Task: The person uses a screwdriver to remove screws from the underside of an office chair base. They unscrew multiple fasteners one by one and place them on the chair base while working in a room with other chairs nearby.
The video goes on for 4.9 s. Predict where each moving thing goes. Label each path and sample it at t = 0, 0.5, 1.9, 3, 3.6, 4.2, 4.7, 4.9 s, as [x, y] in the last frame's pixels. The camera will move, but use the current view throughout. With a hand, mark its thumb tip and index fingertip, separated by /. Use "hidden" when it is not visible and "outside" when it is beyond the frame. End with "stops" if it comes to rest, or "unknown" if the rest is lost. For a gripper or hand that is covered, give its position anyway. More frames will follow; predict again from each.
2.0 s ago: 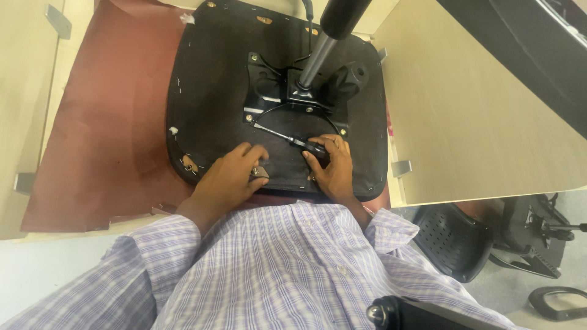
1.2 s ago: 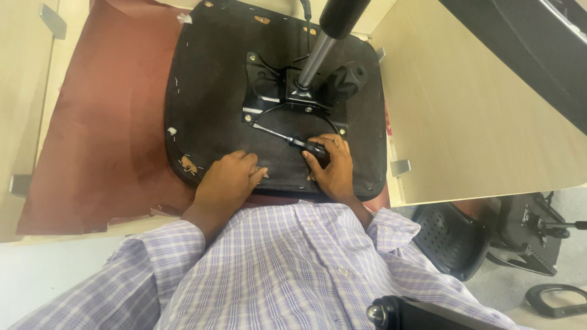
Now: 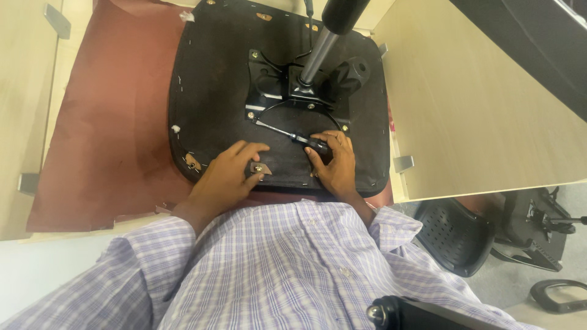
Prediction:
black-handled screwdriver: [298, 138] [298, 140] [298, 139] [297, 139] [306, 124] [301, 139] [290, 138] [290, 139]
left hand: [261, 175]/[263, 154] [265, 179]/[270, 164] [270, 172]/[252, 160] [261, 174]/[263, 157] [265, 177]/[264, 160] [267, 172]/[256, 148] stops
right hand: [307, 150]/[314, 139] [307, 151]/[314, 140] [306, 150]/[312, 138] [306, 150]/[313, 139] [318, 133]/[324, 119] [307, 133]/[315, 106] [295, 137]/[302, 106] [293, 136]/[300, 105]

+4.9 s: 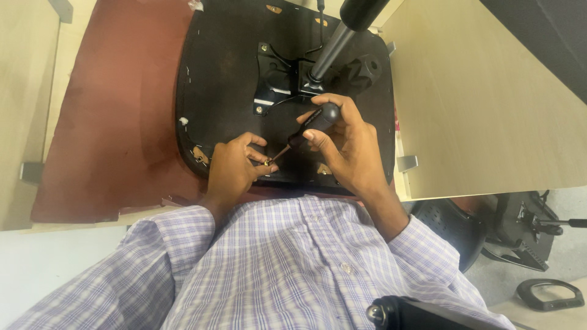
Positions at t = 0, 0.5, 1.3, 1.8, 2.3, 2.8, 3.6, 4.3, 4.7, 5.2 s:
black-handled screwdriver: [302, 134] [294, 131] [288, 134] [291, 131] [294, 132] [291, 134] [301, 127] [368, 150] stops
brass screw: [268, 163] [266, 164] [266, 164] [265, 163] [266, 164] [267, 166] [268, 161] [249, 142] stops
brass screw: [324, 170] [324, 170] [324, 170] [324, 170] [324, 170] [324, 170] [324, 170] [324, 170] [333, 171] [336, 172]
left hand: [275, 168]/[263, 145] [275, 168]/[264, 156] [271, 168]/[262, 156] [275, 166]/[264, 148] [269, 167]/[263, 149] [271, 169]/[269, 145] [266, 156]/[263, 141] [305, 172]/[308, 159] [325, 171]/[330, 161] [338, 173]/[340, 172]
right hand: [305, 131]/[314, 100] [319, 102]/[303, 92] [297, 125]/[292, 97] [295, 118]/[304, 96] [299, 117]/[297, 87] [296, 121]/[293, 97] [315, 110]/[317, 87] [389, 141]/[399, 125] [386, 141]/[400, 126] [377, 146]/[387, 129]

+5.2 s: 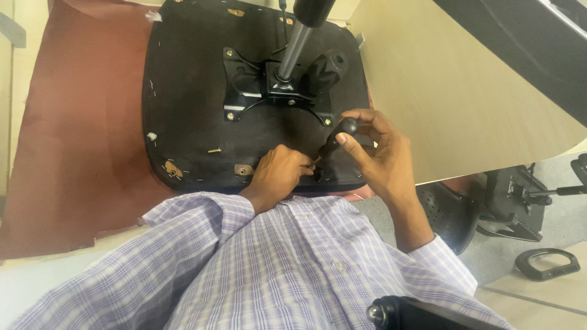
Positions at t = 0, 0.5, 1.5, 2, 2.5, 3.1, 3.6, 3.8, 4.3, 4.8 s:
black-handled screwdriver: [331, 143] [327, 133] [329, 132] [325, 141] [323, 146] [329, 146] [337, 149] [336, 146] [329, 154] [326, 156]
left hand: [310, 169]/[312, 168] [311, 168]/[306, 171] [302, 170]/[306, 168] [303, 175]/[307, 164] [299, 172]/[304, 162] [298, 165]/[305, 160] [298, 170]/[306, 160] [302, 167]/[306, 159] [296, 164]/[305, 161] [301, 171]/[307, 165]
right hand: [340, 138]/[347, 120] [310, 175]/[314, 165] [356, 119]/[346, 119] [334, 124]/[331, 105] [331, 136]/[329, 125] [330, 134]/[340, 121] [339, 125]/[370, 138] [346, 116]/[367, 132] [330, 127]/[342, 134] [327, 127]/[335, 141]

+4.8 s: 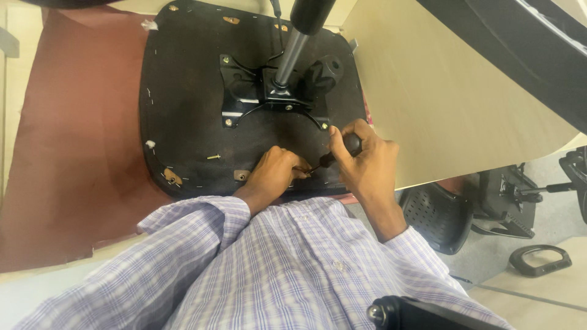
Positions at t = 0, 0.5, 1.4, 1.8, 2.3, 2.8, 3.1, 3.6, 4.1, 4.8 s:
black-handled screwdriver: [330, 158] [327, 150] [319, 148] [322, 144] [323, 145] [325, 145] stops
brass screw: [307, 172] [301, 167] [290, 171] [290, 170] [296, 167] [311, 161] [311, 161] [311, 156] [303, 159] [293, 163]
right hand: [331, 129]/[339, 144] [325, 140]/[332, 139] [333, 148]/[318, 123] [334, 132]/[341, 112] [334, 140]/[326, 112] [334, 136]/[325, 119] [336, 133]/[339, 114] [336, 132]/[337, 106] [335, 129]/[332, 109] [335, 129]/[333, 112]

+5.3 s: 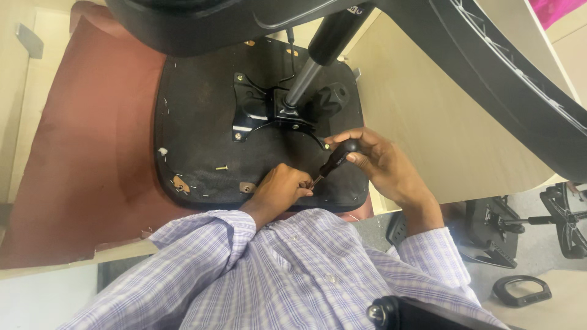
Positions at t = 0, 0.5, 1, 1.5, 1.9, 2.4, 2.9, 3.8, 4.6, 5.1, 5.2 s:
black-handled screwdriver: [332, 163] [326, 166] [334, 164] [336, 164] [333, 167] [336, 163] [352, 168] [359, 163] [353, 161] stops
brass screw: [310, 186] [311, 187] [317, 188] [321, 191] [320, 196] [320, 196] [320, 196] [334, 177] [337, 181] stops
left hand: [313, 193]/[311, 187] [309, 194]/[309, 190] [312, 196]/[306, 189] [315, 193]/[311, 187] [183, 149]/[145, 132] [191, 165]/[156, 146] [280, 169]/[285, 158] [326, 185]/[321, 177] [318, 189]/[319, 179] [323, 192]/[323, 183] [322, 189]/[328, 181]
right hand: [343, 161]/[331, 143] [337, 166]/[321, 149] [347, 161]/[338, 137] [347, 155]/[340, 133] [347, 158]/[337, 141] [347, 155]/[339, 139] [361, 159]/[359, 144] [377, 152]/[379, 134] [372, 149]/[376, 133] [376, 150]/[371, 135] [372, 150]/[366, 137]

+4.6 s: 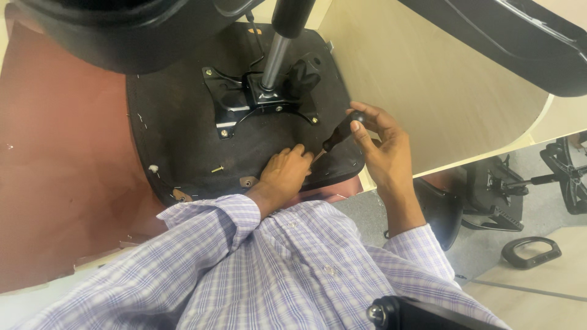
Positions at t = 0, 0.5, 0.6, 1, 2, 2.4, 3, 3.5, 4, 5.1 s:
black-handled screwdriver: [334, 140] [333, 142] [332, 144] [331, 144] [321, 148] [326, 148] [325, 144] [333, 147] [341, 147] [327, 169]
brass screw: [312, 167] [315, 169] [314, 169] [318, 165] [308, 177] [317, 176] [317, 172] [319, 178] [321, 176] hidden
left hand: [306, 173]/[306, 163] [311, 176]/[310, 166] [310, 173]/[315, 164] [307, 170]/[308, 165] [301, 181]/[290, 169] [305, 176]/[299, 169] [311, 176]/[300, 164] [308, 182]/[298, 177] [311, 184]/[299, 176] [313, 165]/[313, 161]
right hand: [352, 125]/[354, 107] [354, 125]/[348, 110] [350, 127]/[343, 113] [346, 131]/[337, 120] [331, 139]/[326, 116] [331, 135]/[323, 112] [338, 133]/[334, 111] [350, 131]/[347, 112] [362, 131]/[364, 114] [334, 187]/[339, 196]

